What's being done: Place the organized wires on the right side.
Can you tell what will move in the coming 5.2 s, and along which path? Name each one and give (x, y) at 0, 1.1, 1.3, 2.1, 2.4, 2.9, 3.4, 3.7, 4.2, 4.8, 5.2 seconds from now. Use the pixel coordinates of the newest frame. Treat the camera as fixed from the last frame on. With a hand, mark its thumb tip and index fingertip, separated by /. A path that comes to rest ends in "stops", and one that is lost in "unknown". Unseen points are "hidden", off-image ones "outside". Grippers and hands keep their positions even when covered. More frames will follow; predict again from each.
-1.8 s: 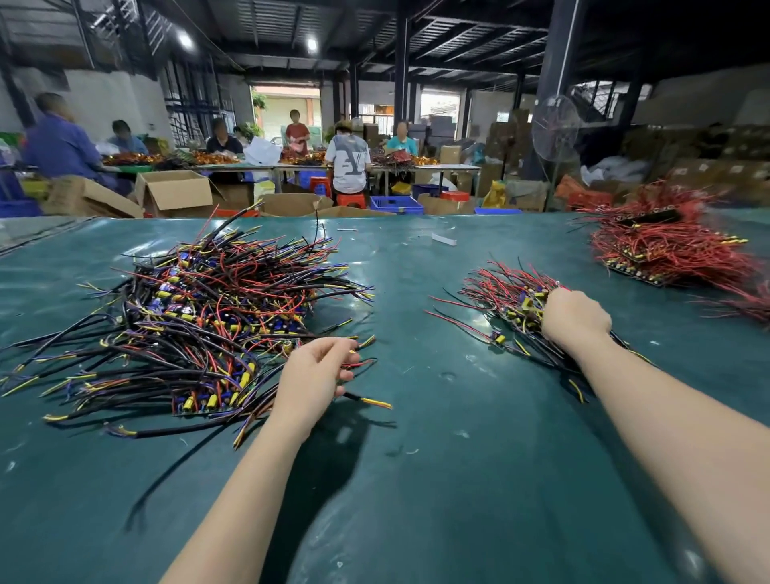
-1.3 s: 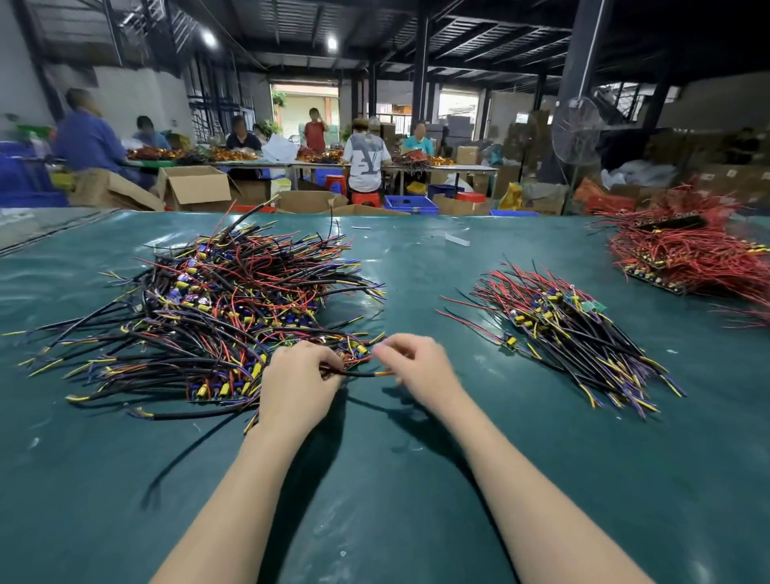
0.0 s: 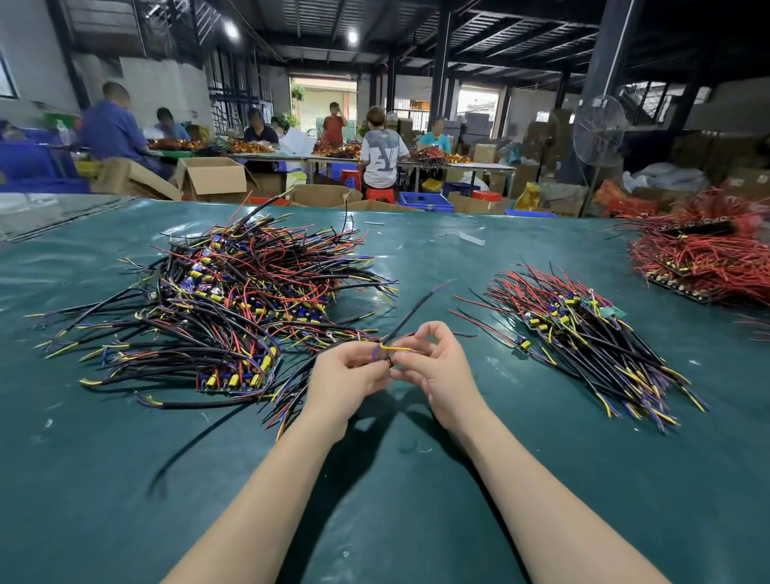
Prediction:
small circuit board with black cable and red leads: (383, 350) (380, 365) (382, 370) (374, 379) (370, 382) (371, 389) (372, 395) (369, 396) (375, 397) (375, 395) (379, 392)
left hand: (386, 368)/(391, 355) (391, 368)/(386, 363) (385, 354)/(387, 359) (383, 359)/(395, 368) (377, 371)/(386, 377) (387, 361)/(402, 363) (389, 374)/(399, 379) (376, 371)/(386, 384) (376, 386)/(399, 385) (386, 379)/(398, 385) (393, 371)/(403, 376)
right hand: (392, 359)/(412, 343) (388, 351)/(392, 350) (389, 356)/(394, 353) (381, 353)/(383, 358) (388, 351)/(386, 358) (391, 342)/(381, 358) (403, 340)/(399, 342) (412, 343)/(405, 340) (440, 335)/(440, 330) (462, 309)/(444, 317) (386, 352)/(384, 356)

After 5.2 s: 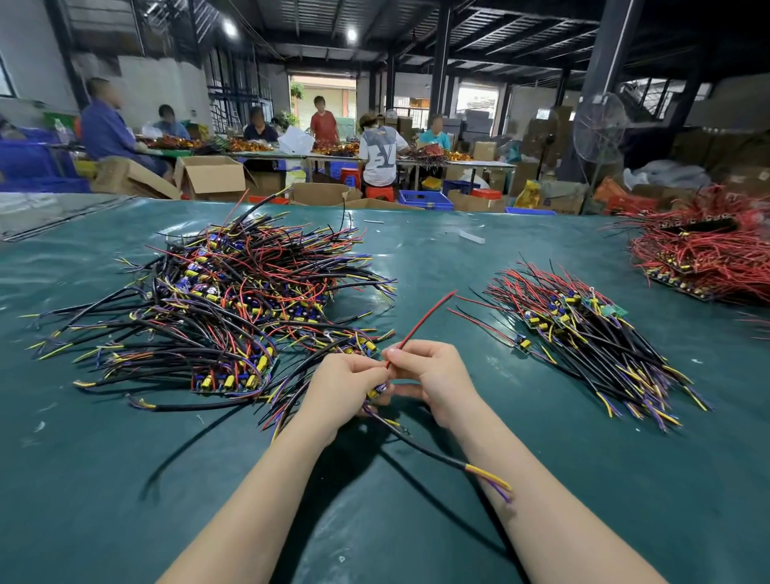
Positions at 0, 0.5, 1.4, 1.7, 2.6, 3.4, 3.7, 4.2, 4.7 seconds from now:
small circuit board with black cable and red leads: (377, 393) (377, 397) (381, 411) (376, 389) (333, 342) (343, 338) (351, 340) stops
left hand: (390, 371)/(400, 377) (387, 383)/(393, 395) (396, 400)/(398, 400) (388, 374)/(387, 371) (314, 319)/(307, 329) (347, 335)/(348, 329) (338, 317)/(337, 322) (337, 314)/(339, 316) (358, 334)/(339, 318)
right hand: (383, 352)/(381, 357) (451, 317)/(446, 314) (457, 322)/(457, 324) (458, 318)/(448, 328) (361, 371)/(364, 368) (371, 360)/(358, 370) (362, 363)/(363, 365) (367, 335)/(374, 361) (368, 349)/(374, 367)

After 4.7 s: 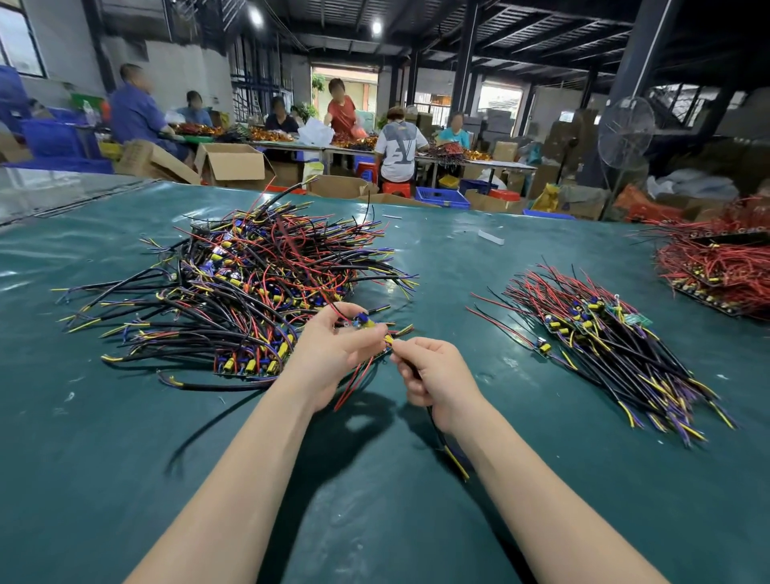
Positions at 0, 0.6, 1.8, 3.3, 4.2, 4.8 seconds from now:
small circuit board with black cable and red leads: (375, 331) (362, 332) (303, 319) (278, 301) (314, 316) (280, 312)
left hand: (381, 327)/(364, 310) (365, 321)/(358, 305) (294, 289)/(301, 294) (286, 279)/(291, 290) (325, 297)/(323, 307) (293, 286)/(302, 294)
right hand: (390, 343)/(396, 361) (372, 346)/(369, 367) (355, 374)/(344, 388) (378, 361)/(392, 416) (345, 384)/(343, 403) (358, 441)/(343, 446)

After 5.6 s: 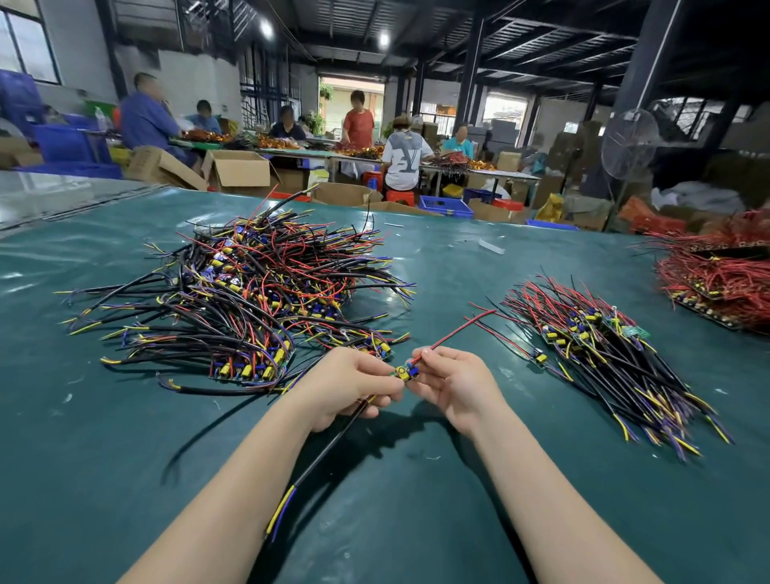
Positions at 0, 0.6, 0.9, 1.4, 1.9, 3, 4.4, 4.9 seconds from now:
small circuit board with black cable and red leads: (404, 372) (408, 387) (404, 398) (390, 360) (399, 364) (394, 386) (299, 327) (323, 338)
left hand: (403, 385)/(403, 387) (408, 406)/(408, 404) (397, 418)/(397, 416) (391, 380)/(383, 369) (401, 380)/(396, 383) (385, 401)/(377, 394) (308, 312)/(277, 320) (332, 323)/(298, 334)
right hand: (416, 351)/(410, 357) (426, 354)/(425, 350) (455, 348)/(458, 347) (482, 329)/(482, 337) (398, 341)/(393, 346) (462, 342)/(466, 343) (398, 394)/(393, 406) (418, 382)/(452, 397)

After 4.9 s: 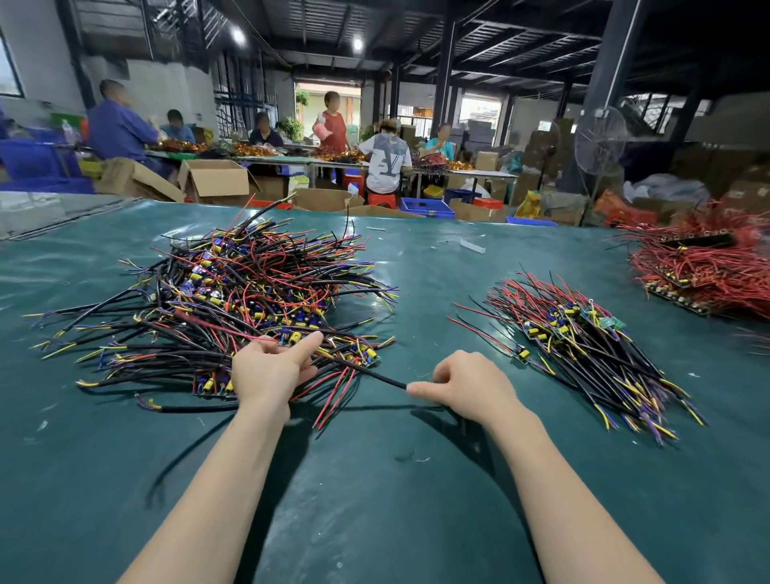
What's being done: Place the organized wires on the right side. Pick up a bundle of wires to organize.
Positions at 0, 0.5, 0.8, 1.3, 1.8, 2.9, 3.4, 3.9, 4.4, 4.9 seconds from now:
small circuit board with black cable and red leads: (307, 347) (325, 329) (322, 337) (321, 350) (321, 347) (557, 315) hidden hidden hidden hidden
bundle of wired circuit boards: (342, 360) (342, 360) (342, 360) (342, 360) (342, 360) (342, 360) (340, 353) (370, 359) (371, 368) (383, 365)
left hand: (316, 331)/(282, 344) (304, 311)/(306, 303) (297, 324)/(297, 323) (257, 323)/(248, 330) (211, 309)/(227, 321) (238, 314)/(260, 316) (325, 355)/(324, 341) (361, 372)/(369, 359) (386, 379)/(379, 369) (363, 383)/(385, 360)
right hand: (405, 385)/(439, 398) (400, 377)/(408, 386) (401, 379)/(402, 385) (409, 375)/(420, 389) (407, 369)/(411, 379) (577, 323)/(573, 322) (455, 347)/(451, 332) (401, 347)/(395, 340) (380, 357)/(377, 352) (390, 348)/(381, 345)

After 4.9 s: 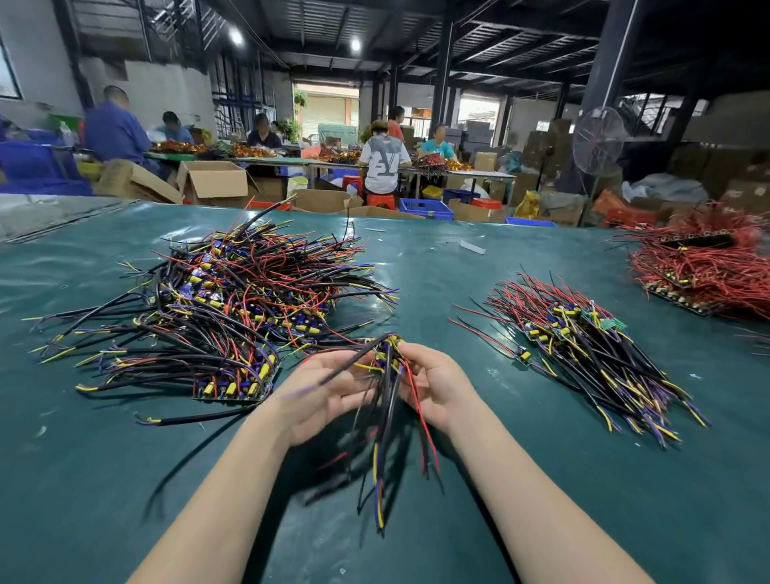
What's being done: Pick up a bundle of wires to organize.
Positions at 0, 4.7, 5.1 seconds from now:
bundle of wired circuit boards: (385, 367) hidden (444, 356)

